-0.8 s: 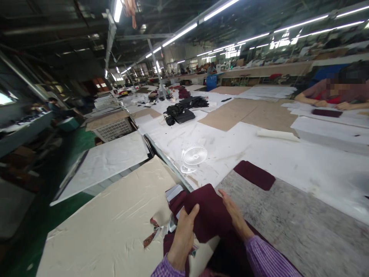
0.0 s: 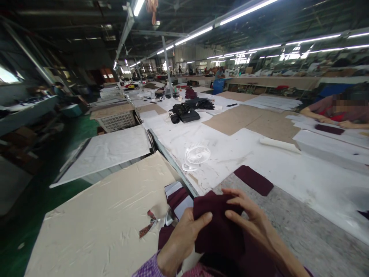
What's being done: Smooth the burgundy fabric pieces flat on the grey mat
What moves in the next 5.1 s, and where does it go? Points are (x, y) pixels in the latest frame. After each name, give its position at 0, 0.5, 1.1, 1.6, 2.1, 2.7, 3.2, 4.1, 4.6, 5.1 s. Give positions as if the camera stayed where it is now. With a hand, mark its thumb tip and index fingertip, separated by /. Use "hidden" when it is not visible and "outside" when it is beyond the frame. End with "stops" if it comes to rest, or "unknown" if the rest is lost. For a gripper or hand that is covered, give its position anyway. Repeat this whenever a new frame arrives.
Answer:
burgundy fabric piece: (218, 225) (219, 223) (223, 228) outside outside outside outside outside outside outside
left hand: (215, 213)/(217, 205) (212, 215)/(214, 204) (210, 209)/(215, 203) (266, 263)/(265, 259) outside outside outside (262, 276)/(268, 271) (261, 276)/(267, 272) outside/(267, 272)
right hand: (226, 211)/(223, 208) (231, 214)/(234, 223) (235, 216)/(238, 219) (288, 256)/(293, 266) outside outside (289, 274)/outside (287, 275)/outside outside outside

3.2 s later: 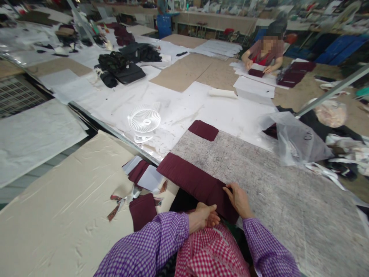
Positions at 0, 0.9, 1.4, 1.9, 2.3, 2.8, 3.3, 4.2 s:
left hand: (216, 207)/(218, 218) (209, 195)/(213, 191) (209, 195)/(213, 191) (213, 198)/(213, 191) stops
right hand: (225, 186)/(226, 189) (224, 187)/(224, 189) (225, 187)/(224, 189) (225, 187)/(224, 188) (225, 188)/(224, 182) (224, 186)/(219, 185) (230, 191)/(230, 190) (230, 192)/(230, 193)

